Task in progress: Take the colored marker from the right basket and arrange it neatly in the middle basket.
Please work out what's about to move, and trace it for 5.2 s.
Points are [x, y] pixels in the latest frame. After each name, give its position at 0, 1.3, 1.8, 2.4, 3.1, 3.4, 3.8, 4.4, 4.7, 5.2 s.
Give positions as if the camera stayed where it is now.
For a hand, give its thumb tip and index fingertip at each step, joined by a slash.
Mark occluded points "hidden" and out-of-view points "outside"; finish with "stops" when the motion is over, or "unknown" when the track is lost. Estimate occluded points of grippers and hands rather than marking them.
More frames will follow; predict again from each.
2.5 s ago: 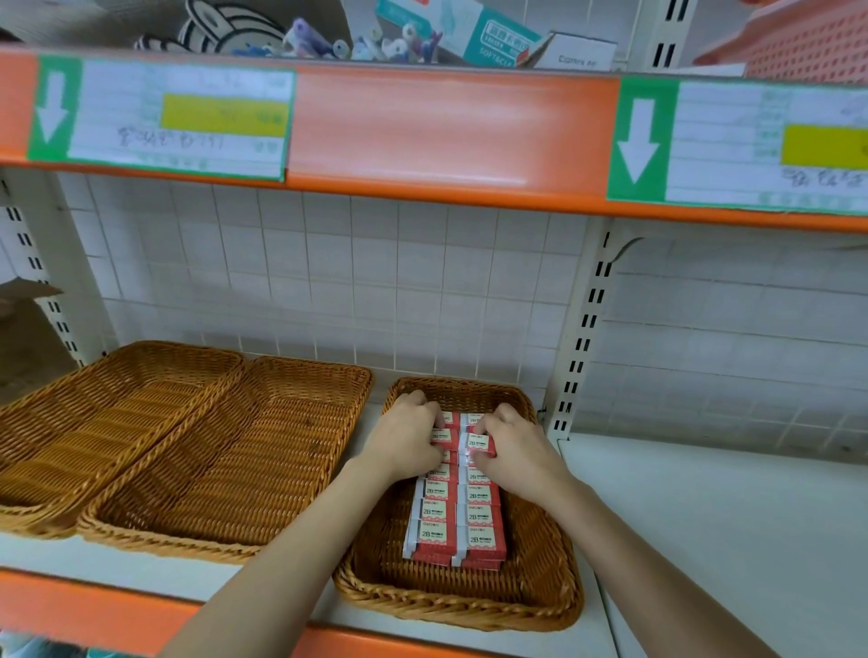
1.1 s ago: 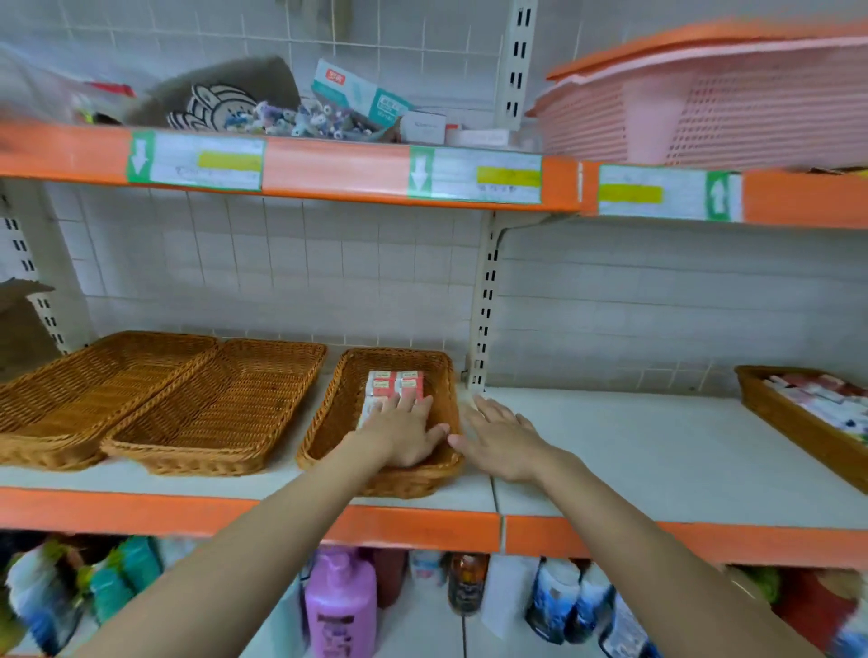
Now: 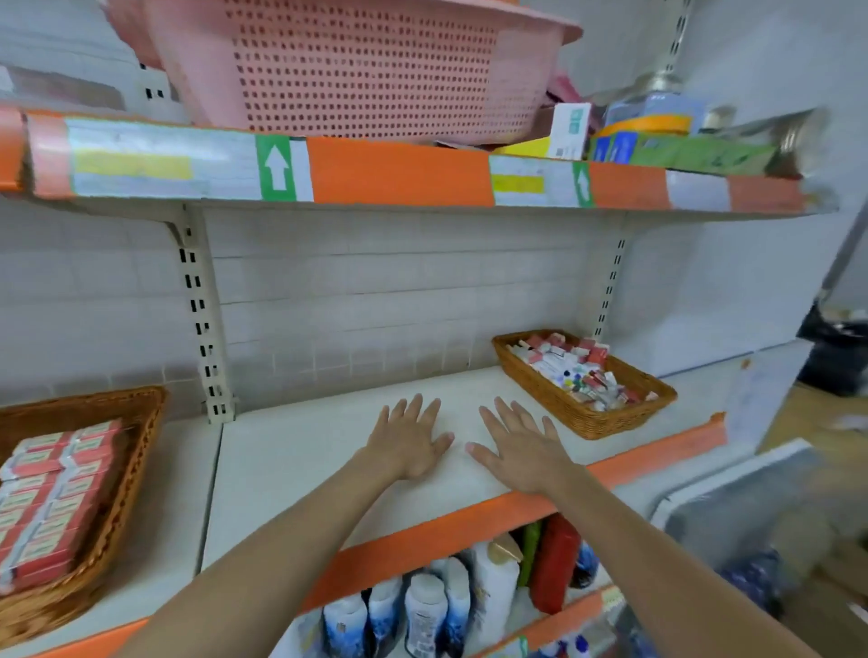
red and white eraser: hidden hidden [545, 354] [474, 393] [206, 482] [115, 487] [35, 481] [7, 477] [18, 480] [18, 477]
red and white eraser: hidden hidden [584, 358] [515, 393] [266, 481] [180, 484] [122, 453] [76, 460] [75, 475] [77, 462]
left hand: [451, 430]/[436, 393] [540, 359]/[528, 356] [551, 352]/[543, 343] [478, 400]/[469, 384] [213, 489]/[199, 459] [137, 486]/[118, 466] [51, 482]/[44, 451] [19, 477]/[18, 453] [24, 482]/[33, 454] [28, 476]/[29, 454]
right hand: [468, 441]/[482, 401] [596, 358]/[562, 338] [579, 359]/[572, 345] [507, 395]/[501, 386] [256, 491]/[252, 468] [167, 492]/[168, 478] [105, 460]/[106, 443] [52, 465]/[59, 436] [51, 482]/[63, 461] [59, 466]/[61, 442]

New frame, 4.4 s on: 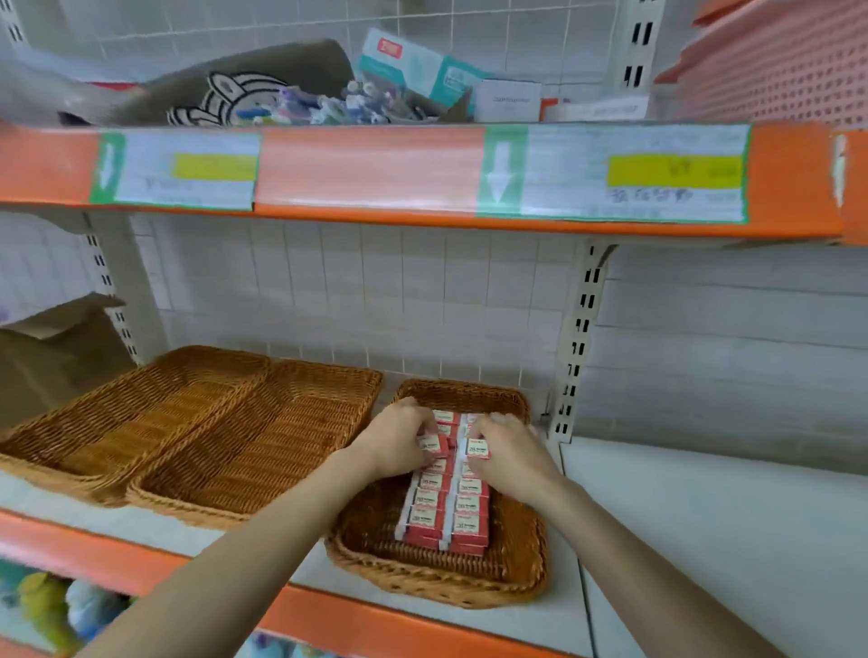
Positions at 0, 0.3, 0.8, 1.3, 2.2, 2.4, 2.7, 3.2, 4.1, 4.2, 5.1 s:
left hand: [440, 448]/[437, 425] [441, 452]/[444, 429] [443, 447]/[443, 429] [443, 442]/[440, 432] [544, 543]/[514, 489] [614, 598]/[573, 512] [710, 600]/[664, 508] outside/[846, 528] outside outside outside
right hand: [464, 447]/[465, 421] [461, 461]/[463, 443] [463, 447]/[460, 424] [463, 446]/[471, 447] [561, 603]/[559, 518] [642, 645]/[629, 541] [743, 637]/[729, 534] outside outside outside outside

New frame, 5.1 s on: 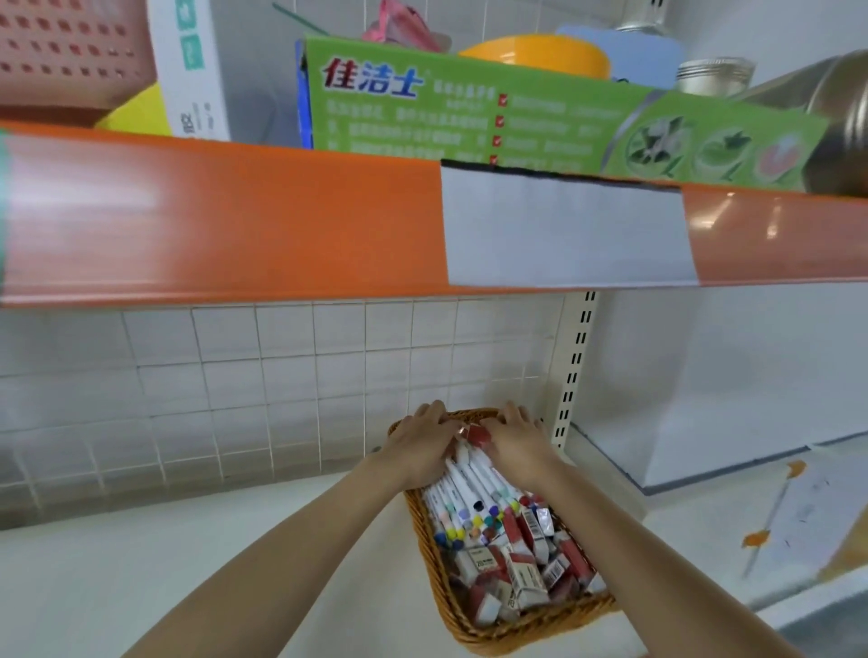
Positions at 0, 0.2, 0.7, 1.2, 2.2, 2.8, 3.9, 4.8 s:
red and white eraser: [460, 431] [466, 433] [391, 474] [90, 568] outside outside outside outside
red and white eraser: [477, 434] [488, 441] [433, 464] [174, 546] outside outside outside outside
left hand: [448, 446]/[455, 433] [457, 450]/[455, 438] [395, 464]/[379, 459] [89, 558]/[71, 555] outside outside outside outside
right hand: [487, 439]/[487, 422] [494, 443]/[494, 421] [431, 463]/[428, 435] [167, 558]/[177, 527] outside outside outside outside

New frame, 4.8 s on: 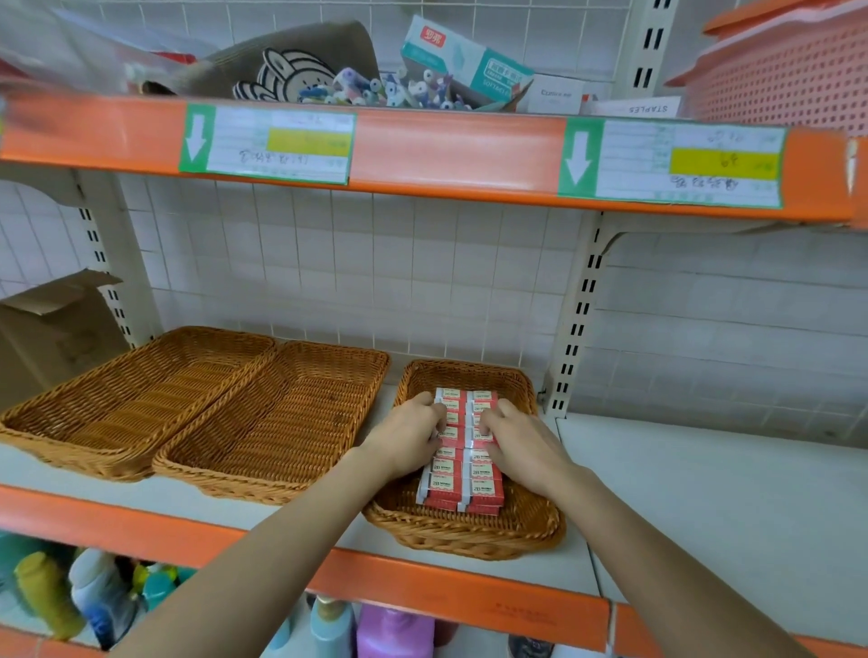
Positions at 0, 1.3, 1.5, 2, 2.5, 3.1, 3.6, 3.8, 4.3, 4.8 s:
red and white eraser: hidden hidden hidden hidden hidden outside outside outside [770, 509] [567, 490]
red and white eraser: hidden hidden hidden hidden hidden outside outside outside [841, 513] [630, 497]
left hand: [443, 426]/[445, 419] [828, 634]/[764, 534] outside/[846, 532] outside outside outside outside outside [790, 518]/[755, 490] [581, 497]/[555, 467]
right hand: [478, 436]/[477, 420] outside/[851, 575] outside outside outside outside outside outside [851, 522]/[831, 505] [627, 503]/[625, 490]

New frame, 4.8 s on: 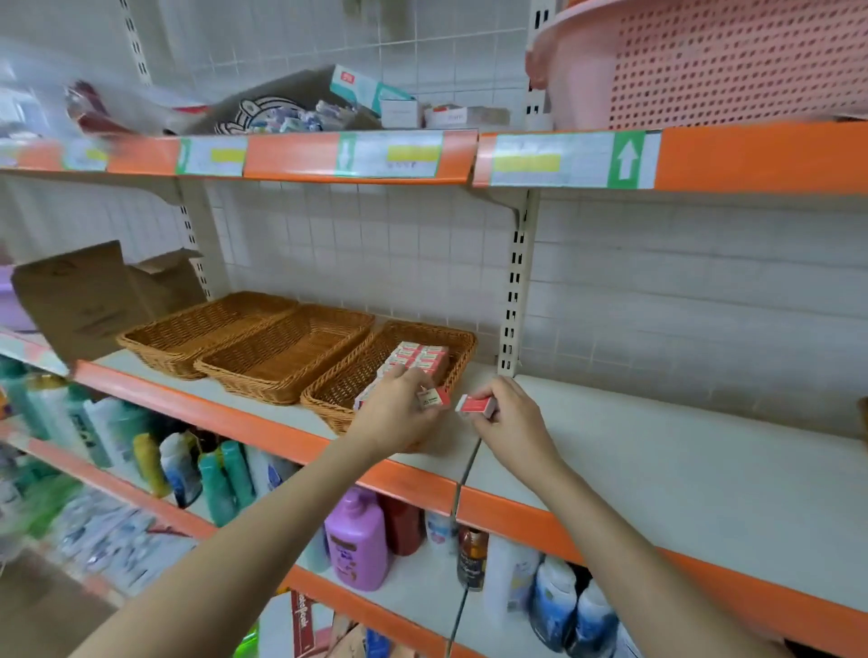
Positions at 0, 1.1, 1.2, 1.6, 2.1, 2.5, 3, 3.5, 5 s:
red and white eraser: [433, 397] [378, 383] [379, 383] [382, 379] [386, 378] hidden hidden hidden hidden
red and white eraser: [476, 406] [405, 386] [409, 386] [411, 381] [405, 379] hidden hidden hidden hidden
left hand: [439, 402]/[430, 383] [385, 387]/[389, 375] [386, 388]/[390, 374] [384, 379]/[394, 364] [386, 378]/[386, 370] [388, 377]/[393, 372] [441, 447]/[443, 401] [620, 504]/[605, 441] outside
right hand: [472, 410]/[473, 401] [407, 372]/[410, 371] [405, 381]/[411, 370] [405, 381]/[413, 364] [408, 377]/[408, 379] [404, 380]/[410, 373] [434, 465]/[458, 417] [642, 534]/[665, 471] outside

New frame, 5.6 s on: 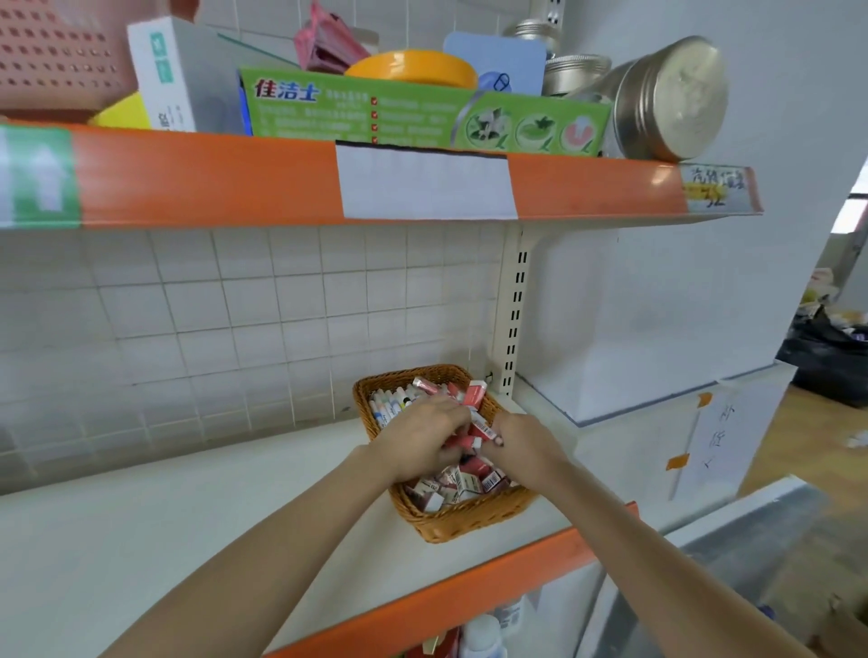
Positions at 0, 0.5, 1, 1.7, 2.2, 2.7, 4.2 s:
red and white eraser: [461, 444] [337, 450] outside outside outside outside outside
red and white eraser: [486, 429] [384, 443] [34, 587] outside outside outside outside
left hand: [464, 439]/[461, 435] [347, 451]/[332, 443] outside outside outside outside outside
right hand: [481, 440]/[496, 448] [385, 443]/[396, 441] [26, 575]/[61, 574] outside outside outside outside

